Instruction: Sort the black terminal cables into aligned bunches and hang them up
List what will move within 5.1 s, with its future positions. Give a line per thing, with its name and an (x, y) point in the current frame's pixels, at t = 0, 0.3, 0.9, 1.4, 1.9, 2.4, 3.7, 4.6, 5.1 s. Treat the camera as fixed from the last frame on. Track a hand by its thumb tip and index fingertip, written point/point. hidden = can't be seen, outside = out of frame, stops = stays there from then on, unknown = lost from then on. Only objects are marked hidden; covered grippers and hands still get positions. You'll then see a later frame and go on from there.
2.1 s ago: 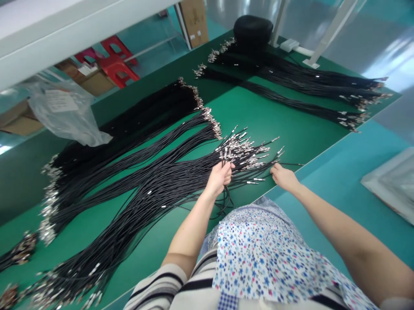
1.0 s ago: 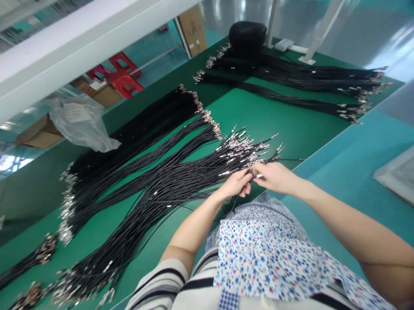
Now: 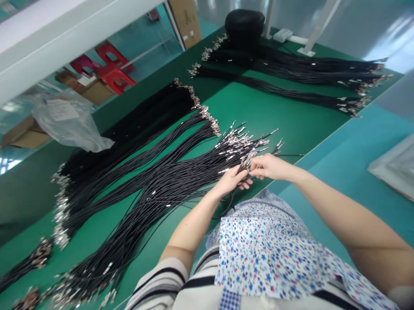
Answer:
bunch of black terminal cables: (235, 185) (230, 184) (230, 180) (238, 178) (237, 182) (231, 177) stops
left hand: (249, 171)/(251, 172) (245, 170)/(241, 175) (241, 162)/(239, 169) (251, 163)/(251, 168) (247, 168)/(249, 174) (237, 160)/(237, 168) (238, 158)/(240, 160) (238, 172)/(239, 166) (234, 166)/(236, 162)
right hand: (250, 173)/(253, 173) (265, 166)/(263, 166) (269, 160)/(271, 162) (260, 176)/(260, 176) (255, 178)/(246, 175) (282, 155)/(276, 149) (241, 166)/(237, 168) (237, 148)/(228, 147) (237, 153)/(230, 149)

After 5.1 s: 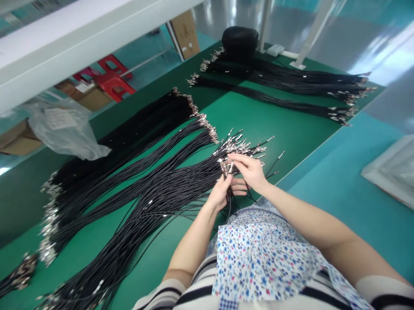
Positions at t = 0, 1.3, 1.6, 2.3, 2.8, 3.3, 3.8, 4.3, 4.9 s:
bunch of black terminal cables: (228, 188) (209, 182) (225, 180) (222, 191) (195, 179) (216, 173) (209, 188) (188, 202) (191, 200)
left hand: (232, 174)/(235, 170) (210, 154)/(211, 160) (231, 161)/(227, 169) (225, 179)/(228, 178) (195, 155)/(196, 165) (227, 158)/(223, 153) (216, 172)/(217, 180) (179, 184)/(181, 188) (186, 183)/(187, 189)
right hand: (236, 161)/(228, 157) (283, 164)/(282, 163) (274, 162)/(276, 160) (226, 182)/(228, 180) (246, 152)/(250, 155) (228, 148)/(232, 148) (235, 177)/(240, 179) (237, 173)/(241, 175) (231, 171)/(234, 173)

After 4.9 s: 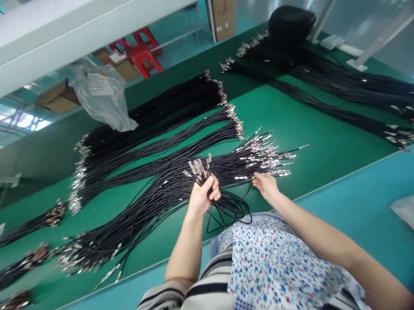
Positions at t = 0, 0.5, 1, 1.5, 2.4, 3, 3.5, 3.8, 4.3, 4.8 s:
bunch of black terminal cables: (215, 196) (227, 200) (222, 212) (203, 204) (224, 214) (233, 213) (234, 214) (227, 214) (193, 207) (197, 203)
left hand: (213, 177)/(212, 183) (235, 186)/(236, 179) (228, 193)/(229, 190) (195, 188)/(197, 189) (230, 194)/(229, 189) (238, 198)/(234, 195) (244, 195)/(240, 194) (240, 202)/(242, 194) (193, 181)/(198, 178) (197, 181)/(200, 174)
right hand: (254, 173)/(257, 176) (233, 189)/(232, 192) (231, 202)/(227, 200) (264, 167)/(262, 174) (237, 197)/(240, 198) (262, 191)/(263, 191) (263, 199)/(260, 197) (253, 198)/(250, 202) (239, 174)/(241, 180) (247, 188)/(255, 194)

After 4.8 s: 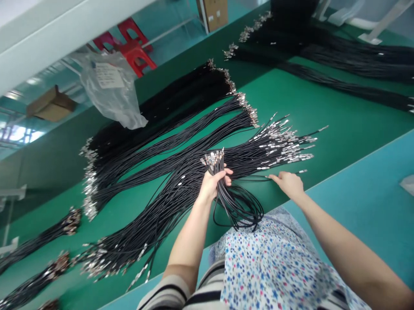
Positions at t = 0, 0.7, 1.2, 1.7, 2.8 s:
bunch of black terminal cables: (228, 195) (222, 202) (226, 202) (226, 207) (180, 254)
left hand: (227, 172)/(225, 165) (217, 175)/(217, 173) (222, 174)/(224, 175) (224, 179)/(226, 178) (126, 231)/(127, 226)
right hand: (271, 176)/(280, 182) (262, 169)/(262, 170) (260, 172)/(258, 173) (219, 163)/(224, 164) (275, 162)/(276, 169)

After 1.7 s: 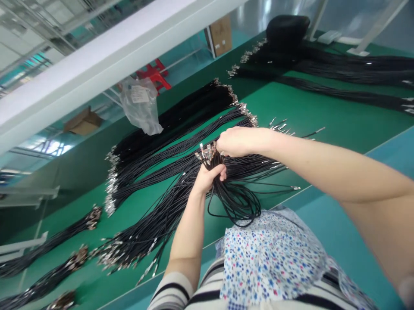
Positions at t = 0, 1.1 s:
bunch of black terminal cables: (226, 189) (188, 225)
left hand: (225, 166)/(226, 166) (149, 199)/(149, 197)
right hand: (221, 153)/(224, 154) (274, 160)/(275, 167)

